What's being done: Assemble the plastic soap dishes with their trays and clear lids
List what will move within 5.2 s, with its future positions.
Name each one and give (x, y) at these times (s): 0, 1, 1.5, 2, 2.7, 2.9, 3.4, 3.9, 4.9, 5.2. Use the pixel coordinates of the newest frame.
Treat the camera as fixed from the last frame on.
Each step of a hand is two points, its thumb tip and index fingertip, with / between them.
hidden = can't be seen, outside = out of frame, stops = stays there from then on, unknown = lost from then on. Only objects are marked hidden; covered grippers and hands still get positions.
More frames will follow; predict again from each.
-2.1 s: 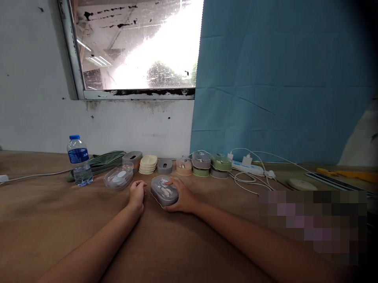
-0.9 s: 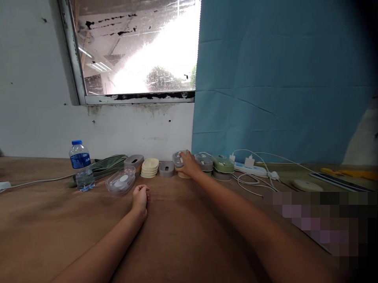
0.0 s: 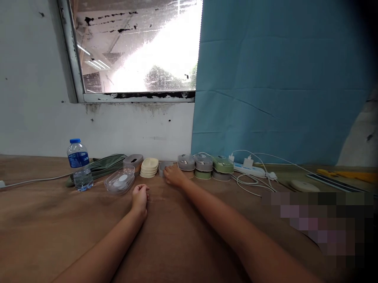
grey slotted soap dish body: (165, 167) (200, 215) (199, 215) (201, 218) (210, 226) stops
cream soap dish tray: (150, 162) (150, 162) (154, 162) (149, 156) (176, 187) (178, 188) (181, 193) (182, 197) (176, 200) (177, 197)
left hand: (146, 188)/(146, 187) (152, 183)/(155, 180) (153, 171)/(154, 167) (154, 170)/(153, 169) (169, 203)/(171, 201) (168, 204)/(171, 203) (167, 206)/(171, 206) (167, 206)/(171, 204) (167, 212)/(167, 190) (168, 211)/(166, 189)
right hand: (165, 176)/(165, 171) (224, 239)/(211, 231) (224, 233)/(210, 226) (226, 228)/(213, 224) (232, 219)/(222, 220) stops

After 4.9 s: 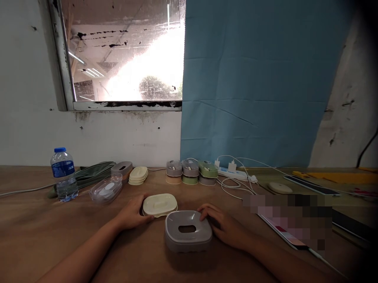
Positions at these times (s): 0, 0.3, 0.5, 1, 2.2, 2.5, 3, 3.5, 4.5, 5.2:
grey slotted soap dish body: (188, 230) (188, 230) (188, 230) (188, 230) (187, 223) (185, 225) (183, 226) (183, 224) (183, 227) (182, 230)
cream soap dish tray: (159, 205) (160, 202) (160, 200) (158, 194) (186, 245) (184, 245) (183, 246) (183, 246) (183, 248) (182, 250)
left hand: (152, 218)/(152, 196) (152, 216)/(151, 195) (152, 214)/(152, 193) (150, 207)/(152, 193) (171, 252)/(170, 204) (166, 252)/(168, 205) (163, 248)/(170, 206) (163, 245)/(169, 207) (162, 248)/(168, 211) (163, 236)/(167, 213)
right hand: (212, 223)/(202, 223) (212, 223)/(202, 223) (211, 223)/(202, 223) (213, 224)/(202, 224) (206, 249)/(199, 218) (206, 253)/(195, 221) (203, 250)/(192, 218) (202, 250)/(192, 218) (204, 252)/(192, 221) (205, 260)/(192, 226)

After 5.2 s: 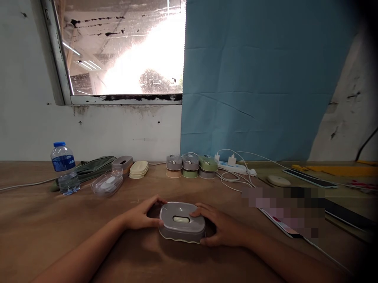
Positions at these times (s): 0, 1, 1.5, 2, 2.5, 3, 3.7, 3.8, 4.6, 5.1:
grey slotted soap dish body: (182, 221) (184, 219) (184, 219) (184, 219) (183, 220) (184, 220) (185, 221) (185, 222) (174, 210) (157, 173)
cream soap dish tray: (182, 239) (183, 237) (183, 236) (184, 236) (183, 236) (184, 237) (184, 237) (184, 237) (177, 226) hidden
clear lid with round sticker: (108, 182) (112, 178) (158, 183) (173, 201) (180, 208) (184, 211) (185, 212) (185, 213) (174, 201) (156, 169)
left hand: (163, 226)/(168, 205) (112, 175)/(113, 171) (143, 179)/(138, 177) (157, 192)/(155, 188) (162, 193)/(162, 194) (167, 215)/(170, 197) (167, 215)/(172, 199) (168, 215)/(173, 200) (171, 227)/(176, 205) (157, 180)/(158, 171)
right hand: (204, 248)/(191, 217) (207, 244)/(194, 215) (205, 237)/(193, 208) (203, 228)/(195, 197) (201, 230)/(191, 206) (203, 234)/(197, 209) (204, 235)/(199, 215) (203, 234)/(200, 216) (202, 215)/(195, 205) (204, 215)/(196, 206)

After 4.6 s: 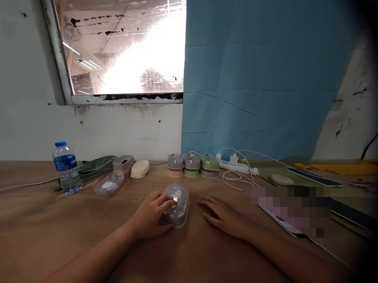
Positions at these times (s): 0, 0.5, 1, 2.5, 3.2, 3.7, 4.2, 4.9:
grey slotted soap dish body: (176, 209) (158, 172) (159, 168) stops
clear lid with round sticker: (175, 200) (157, 168) (159, 164) stops
cream soap dish tray: (141, 167) (141, 167) (141, 167) (178, 200) (180, 211) (180, 210) (180, 210) (181, 219)
grey slotted soap dish body: (123, 162) (123, 162) (123, 162) (123, 162) (127, 161) (124, 161) (129, 141) (180, 202)
left hand: (173, 226)/(178, 205) (158, 179)/(159, 170) (156, 172)/(156, 163) (163, 194)/(159, 183) (126, 165)/(124, 158) (125, 169)/(124, 165) (132, 150)/(130, 144) (164, 215)/(170, 206)
right hand: (204, 214)/(197, 204) (206, 215)/(198, 205) (206, 215)/(198, 206) (210, 227)/(196, 195) (207, 229)/(194, 217) (206, 228)/(194, 217) (207, 228)/(193, 212) (209, 226)/(194, 203)

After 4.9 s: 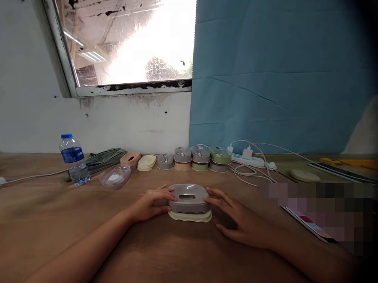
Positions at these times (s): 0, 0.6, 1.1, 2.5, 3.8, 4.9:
cream soap dish tray: (190, 216) (189, 220) (189, 220) (189, 224) (190, 235) (186, 230)
grey slotted soap dish body: (188, 198) (188, 205) (189, 205) (189, 208) (190, 217) (185, 214)
clear lid with round sticker: (115, 177) (115, 177) (119, 176) (187, 195) (188, 209) (184, 206)
left hand: (171, 211)/(178, 202) (157, 194)/(166, 186) (113, 182)/(118, 182) (161, 182)/(158, 178) (175, 241)/(180, 198) (167, 233)/(174, 196)
right hand: (221, 225)/(204, 200) (222, 226)/(204, 212) (224, 227)/(205, 212) (203, 213)/(188, 187) (210, 236)/(190, 202) (201, 231)/(188, 195)

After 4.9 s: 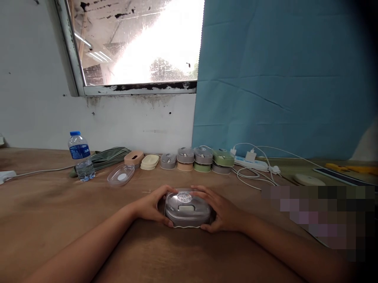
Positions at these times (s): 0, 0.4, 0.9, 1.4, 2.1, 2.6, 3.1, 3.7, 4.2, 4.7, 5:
cream soap dish tray: (188, 226) (169, 197) (176, 210) (178, 209) (179, 209) hidden hidden hidden hidden hidden hidden
grey slotted soap dish body: (187, 211) (166, 187) (174, 195) (175, 195) (175, 195) (162, 157) (170, 156) stops
clear lid with round sticker: (187, 203) (166, 181) (175, 188) (175, 187) (176, 188) (162, 152) (170, 151) stops
cream soap dish tray: (150, 161) (150, 161) (150, 161) (150, 161) (150, 161) (150, 161) (150, 161) (155, 158) (180, 188) (192, 211) (193, 210)
left hand: (169, 228)/(177, 193) (160, 202)/(159, 179) (163, 212)/(160, 189) (176, 196)/(166, 182) (175, 213)/(171, 182) (167, 166)/(157, 151) (172, 158)/(163, 146) (153, 159)/(152, 160) (167, 196)/(170, 197) (145, 159)/(144, 159) (140, 159)/(139, 161)
right hand: (203, 228)/(190, 194) (203, 202)/(198, 187) (204, 202)/(198, 192) (204, 203)/(197, 191) (204, 203)/(198, 192) (204, 202)/(197, 193) (205, 203)/(198, 193) (204, 202)/(198, 193) (207, 217)/(195, 192) (214, 231)/(203, 226) (215, 234)/(202, 228)

